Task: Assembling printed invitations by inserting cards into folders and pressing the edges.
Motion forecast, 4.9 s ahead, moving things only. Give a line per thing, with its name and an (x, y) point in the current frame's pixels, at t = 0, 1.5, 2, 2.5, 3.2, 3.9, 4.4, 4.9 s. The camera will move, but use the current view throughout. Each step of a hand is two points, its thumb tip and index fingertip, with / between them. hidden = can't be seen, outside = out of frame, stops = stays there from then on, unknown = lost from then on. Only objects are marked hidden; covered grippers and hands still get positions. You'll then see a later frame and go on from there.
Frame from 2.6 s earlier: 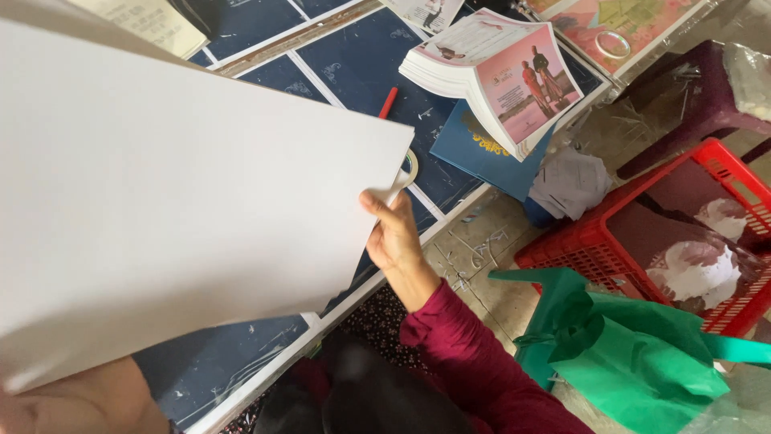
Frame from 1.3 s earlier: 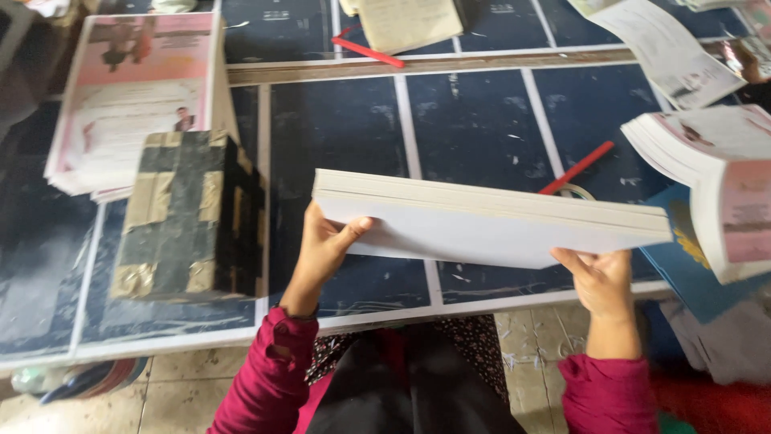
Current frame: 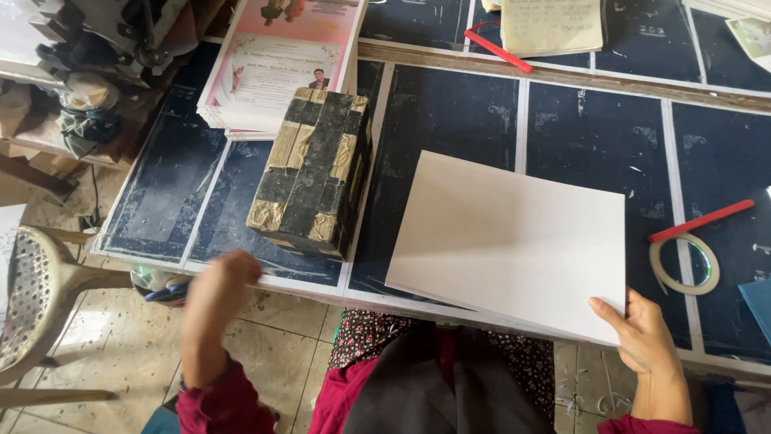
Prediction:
stack of white sheets: (512, 244) (455, 228) (461, 227) (450, 232) stops
red folding stick: (701, 221) (701, 221) (701, 221) (701, 221) (714, 223) (764, 300) (501, 204) (553, 242)
pink printed invitation: hidden hidden hidden hidden hidden (452, 232) (450, 209) (476, 224)
right hand: (594, 305)/(593, 285) (536, 287)/(581, 243) (561, 282)/(582, 243) (649, 260)/(667, 245) (681, 260)/(697, 244) (700, 298)/(706, 290) (479, 228)/(494, 201) (517, 251)/(523, 236)

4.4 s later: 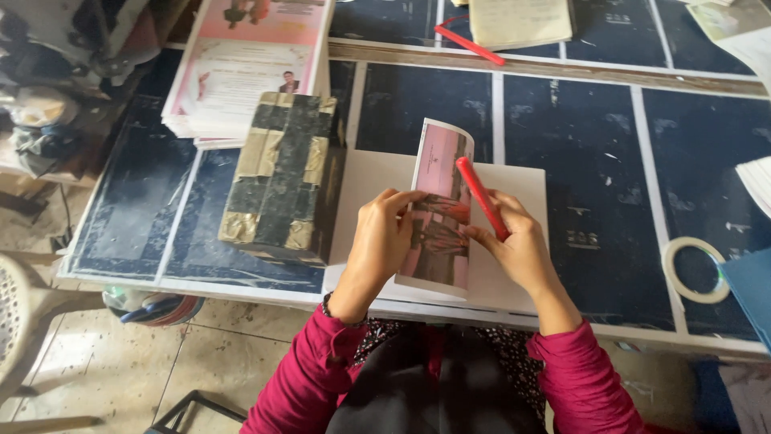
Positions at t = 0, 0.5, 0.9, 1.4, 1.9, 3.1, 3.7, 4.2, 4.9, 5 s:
red folding stick: (484, 203) (540, 235) (577, 238) (578, 248) (585, 249) (581, 245) (540, 265) (475, 216) (494, 216) (447, 208)
pink printed invitation: (434, 211) (460, 224) (473, 225) (476, 227) (480, 226) (454, 230) (436, 223) (430, 206) (420, 214) (419, 214)
left hand: (410, 217)/(427, 197) (507, 230)/(502, 230) (516, 235)/(506, 238) (507, 236)/(499, 238) (508, 235)/(499, 238) (520, 247)/(509, 238) (527, 243)/(514, 251) (410, 224)/(399, 230) (394, 232)/(387, 233) (391, 231)/(388, 229)
right hand: (464, 229)/(477, 200) (503, 249)/(507, 234) (540, 248)/(526, 226) (540, 255)/(529, 230) (544, 255)/(533, 232) (543, 252)/(553, 237) (534, 275)/(536, 291) (461, 235)/(466, 214) (464, 227)/(470, 200) (432, 226)/(441, 194)

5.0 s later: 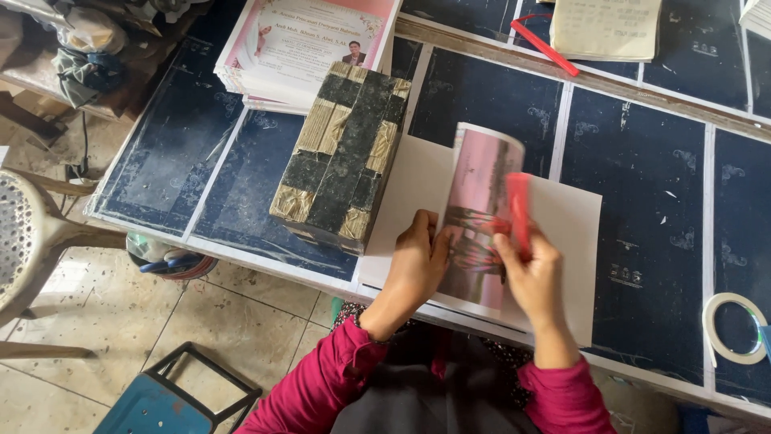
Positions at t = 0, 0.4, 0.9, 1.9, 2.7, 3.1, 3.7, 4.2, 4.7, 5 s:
red folding stick: (520, 223) (491, 220) (459, 236) (464, 224) (465, 225) (471, 225) (570, 258) (542, 292) (534, 297) (529, 314)
pink printed invitation: (478, 219) (459, 221) (441, 217) (437, 219) stops
left hand: (443, 231)/(439, 229) (444, 233)/(420, 195) (408, 254)/(414, 213) (459, 223)/(462, 192) (464, 234)/(463, 197) (472, 231)/(474, 206) (488, 260)/(493, 199) (476, 230)/(482, 193) (470, 232)/(479, 195) (470, 232)/(478, 196)
right hand: (494, 237)/(508, 203) (468, 238)/(491, 201) (446, 250)/(463, 217) (460, 250)/(470, 218) (457, 243)/(469, 216) (467, 250)/(470, 226) (539, 244)/(551, 215) (524, 287)/(503, 256) (512, 287)/(482, 259) (498, 305)/(470, 279)

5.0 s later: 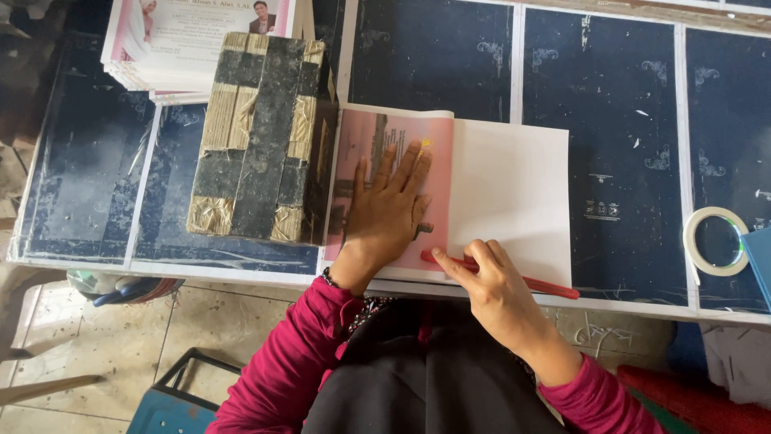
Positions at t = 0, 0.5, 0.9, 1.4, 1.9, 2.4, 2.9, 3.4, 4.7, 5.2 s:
red folding stick: (500, 275) (499, 151) (496, 275) (468, 269) (722, 252) (625, 293) (626, 295) (628, 294) (461, 232) (467, 235)
pink printed invitation: (392, 193) (393, 196) (392, 193) (388, 187) (698, 126) (696, 145) stops
pink printed invitation: hidden hidden hidden hidden hidden (442, 205) (441, 205) (438, 203) (389, 195) (389, 196)
left hand: (427, 200)/(430, 158) (426, 196)/(429, 157) (420, 193)/(424, 155) (412, 183)/(410, 167) (542, 218)/(532, 201) (566, 225)/(558, 201) (571, 222)/(572, 217) (560, 221)/(572, 209) (372, 219)/(380, 179) (414, 182)/(402, 157)
right hand: (468, 270)/(434, 251) (471, 136)/(450, 124) (475, 261)/(439, 252) (437, 232)/(441, 230) (716, 200)/(708, 202) (613, 245)/(614, 242) (616, 246)/(614, 243) (619, 246)/(616, 243) (390, 216)/(402, 173) (426, 220)/(411, 181)

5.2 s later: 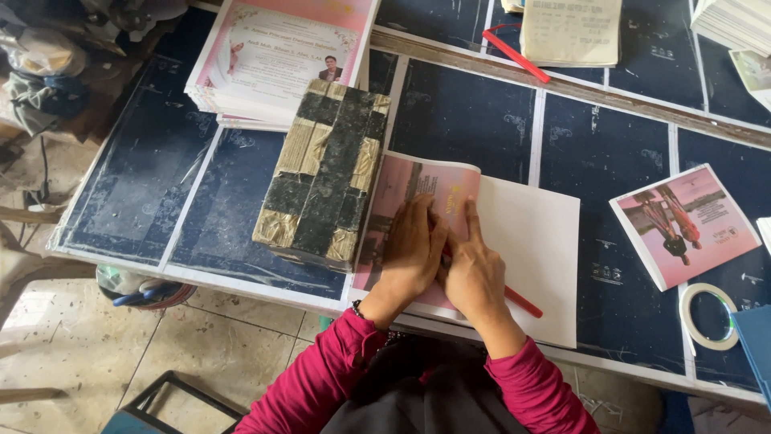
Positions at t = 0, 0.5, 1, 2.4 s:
red folding stick: (488, 280) (525, 309) (521, 219) (654, 312)
pink printed invitation: (418, 235) (416, 235) (417, 236) (619, 202)
left hand: (445, 225)/(435, 203) (462, 243)/(462, 204) (450, 268)/(452, 201) (476, 236)/(482, 229)
right hand: (451, 261)/(441, 224) (500, 290)/(472, 267) (509, 207)/(469, 182) (636, 264)/(634, 255)

